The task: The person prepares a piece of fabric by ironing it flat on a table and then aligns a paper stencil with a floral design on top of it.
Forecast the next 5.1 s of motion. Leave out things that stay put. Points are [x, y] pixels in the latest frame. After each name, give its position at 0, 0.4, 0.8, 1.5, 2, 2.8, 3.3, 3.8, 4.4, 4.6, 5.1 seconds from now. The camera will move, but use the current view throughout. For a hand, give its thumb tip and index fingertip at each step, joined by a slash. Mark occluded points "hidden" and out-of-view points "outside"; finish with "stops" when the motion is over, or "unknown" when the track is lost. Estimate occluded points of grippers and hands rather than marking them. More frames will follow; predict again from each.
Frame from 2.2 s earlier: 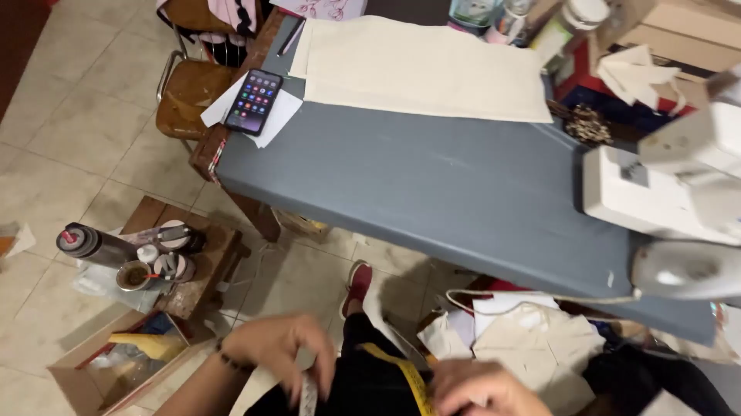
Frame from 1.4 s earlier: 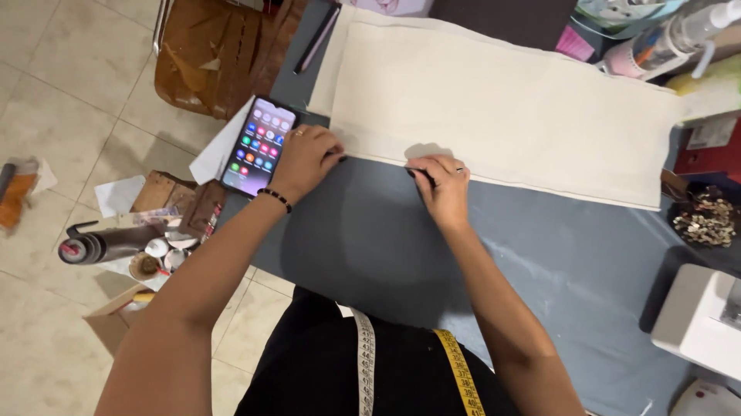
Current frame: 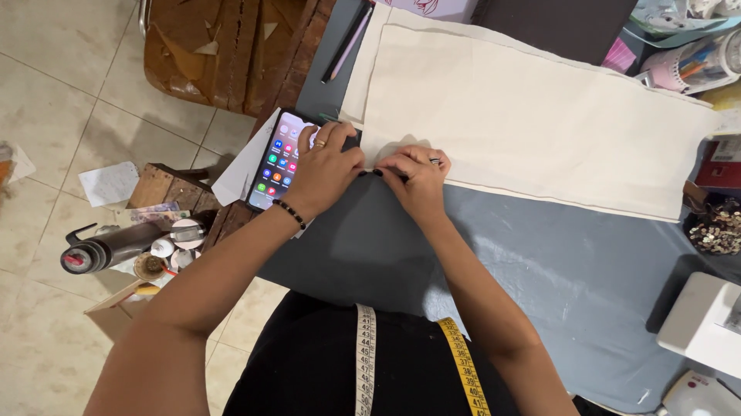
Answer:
stack of long cream fabric pieces: [527, 118] [525, 118] [521, 119] [508, 125] [518, 135] [519, 138] [500, 151] [483, 155] [491, 140] [505, 104] [460, 29]
left hand: [359, 170]/[354, 165] [359, 170]/[355, 163] [366, 157]/[359, 159] [359, 190]/[365, 166] [363, 171]/[367, 173] [375, 127]/[369, 140] [271, 138]/[274, 143] [332, 75]/[307, 58] [314, 44]/[320, 19] outside outside
right hand: [379, 169]/[380, 166] [379, 166]/[384, 165] [378, 164]/[386, 161] [383, 165]/[394, 162] [416, 183]/[428, 173] [576, 207]/[578, 189] [602, 277]/[585, 248] [602, 211]/[604, 212] [625, 210]/[623, 208] [661, 207]/[655, 200] [635, 129]/[644, 120]

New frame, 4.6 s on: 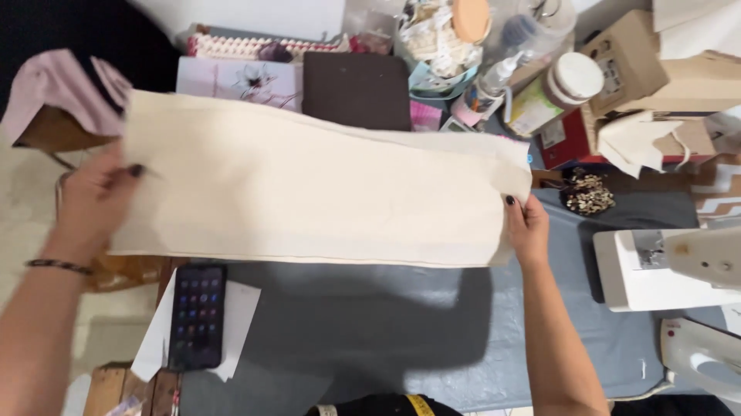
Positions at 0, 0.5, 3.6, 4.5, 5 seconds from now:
stack of long cream fabric pieces: [324, 188] [290, 147] [335, 222] stops
single cream fabric rectangle: hidden hidden [467, 344] [415, 322] [417, 369]
left hand: [139, 172]/[141, 147] [109, 136]/[120, 107] outside outside unknown
right hand: [511, 199]/[507, 195] [461, 154]/[464, 145] outside [592, 409]/[579, 389] outside

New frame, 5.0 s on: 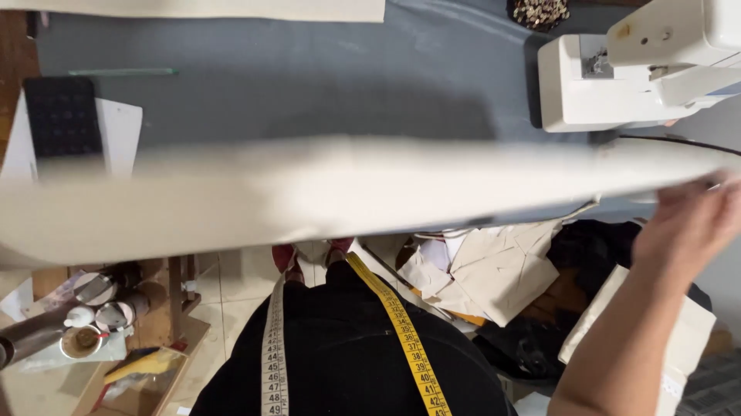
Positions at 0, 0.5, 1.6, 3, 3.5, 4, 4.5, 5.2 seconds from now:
single cream fabric rectangle: [336, 191] [337, 159] [317, 103] [325, 143] [322, 133] [326, 129] [323, 124] [334, 128]
right hand: [695, 181]/[702, 163] [562, 86]/[560, 99] [584, 168]/[581, 156] [491, 211]/[500, 207] [446, 207]/[446, 197] [436, 205]/[434, 197] [436, 203]/[433, 195] [510, 217]/[510, 216]

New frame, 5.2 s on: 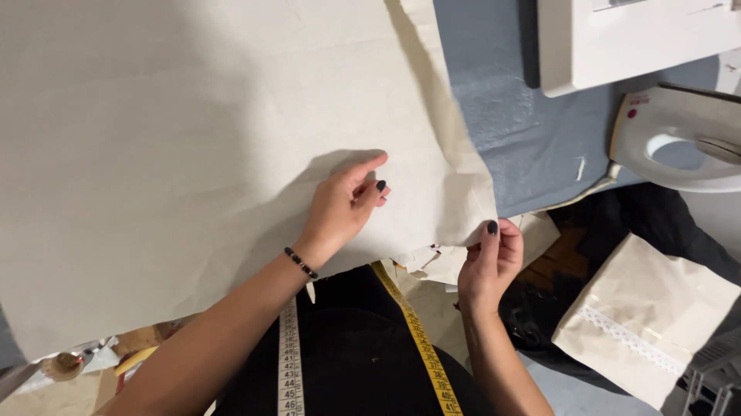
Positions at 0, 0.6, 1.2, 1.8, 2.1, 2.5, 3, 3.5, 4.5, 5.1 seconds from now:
single cream fabric rectangle: [226, 144] [263, 145] [214, 162] [247, 262] [210, 204] [249, 176] [246, 159] [230, 167] [156, 186] [158, 194]
white clothes iron: [680, 139] [680, 139] [680, 139] [680, 139] [680, 139] [680, 139] [716, 145] [554, 221] [258, 245] [127, 250]
left hand: [379, 188]/[383, 158] [336, 258]/[360, 228] [108, 353]/[85, 320] unknown
right hand: [491, 228]/[490, 225] [488, 234]/[489, 207] [516, 241]/[519, 222] outside [653, 26]/[644, 42] [545, 38]/[564, 6] [671, 187]/[690, 180] [575, 265]/[606, 235] [175, 302]/[198, 257] [29, 333]/[82, 268]

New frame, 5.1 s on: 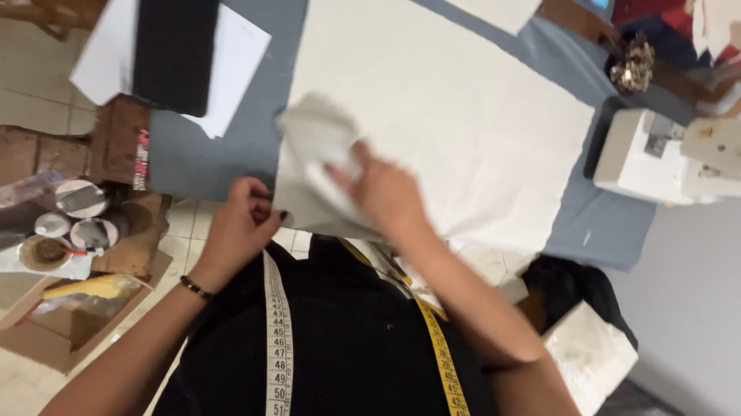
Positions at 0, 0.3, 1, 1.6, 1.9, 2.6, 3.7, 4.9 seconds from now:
single cream fabric rectangle: [423, 127] [417, 142] [419, 134] [413, 138] [417, 136] [429, 122] [430, 136] [430, 136]
white clothes iron: [330, 156] [484, 217] [365, 192] [544, 233] [485, 209] [333, 157] hidden [559, 129]
left hand: [283, 216]/[266, 193] [282, 215]/[262, 199] [271, 223]/[254, 219] [288, 216]/[278, 212] [284, 214]/[278, 222] [275, 225]/[274, 222] [426, 129]/[428, 83] [427, 77]/[430, 27]
right hand: [326, 172]/[353, 148] [491, 214]/[510, 212] [335, 213]/[347, 183] [551, 230]/[560, 236] [484, 219]/[501, 208] [334, 175]/[362, 155] unknown

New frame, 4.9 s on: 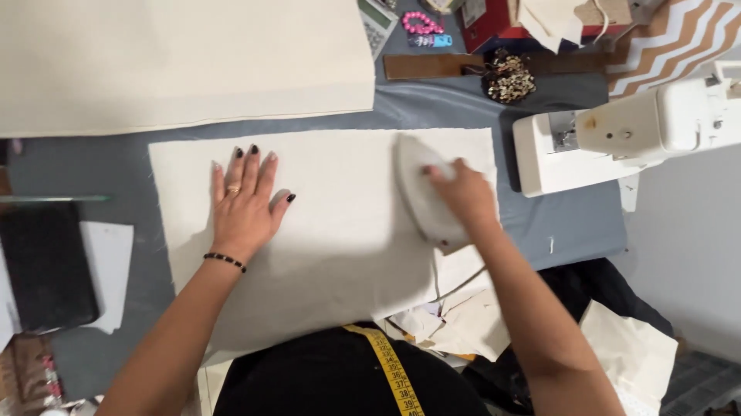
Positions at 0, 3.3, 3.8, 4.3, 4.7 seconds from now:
white clothes iron: [431, 191] hidden hidden [611, 256] [611, 256]
white magnolia floral stencil sheet: hidden outside outside [371, 220] [353, 246]
left hand: [289, 195]/[274, 155] outside unknown

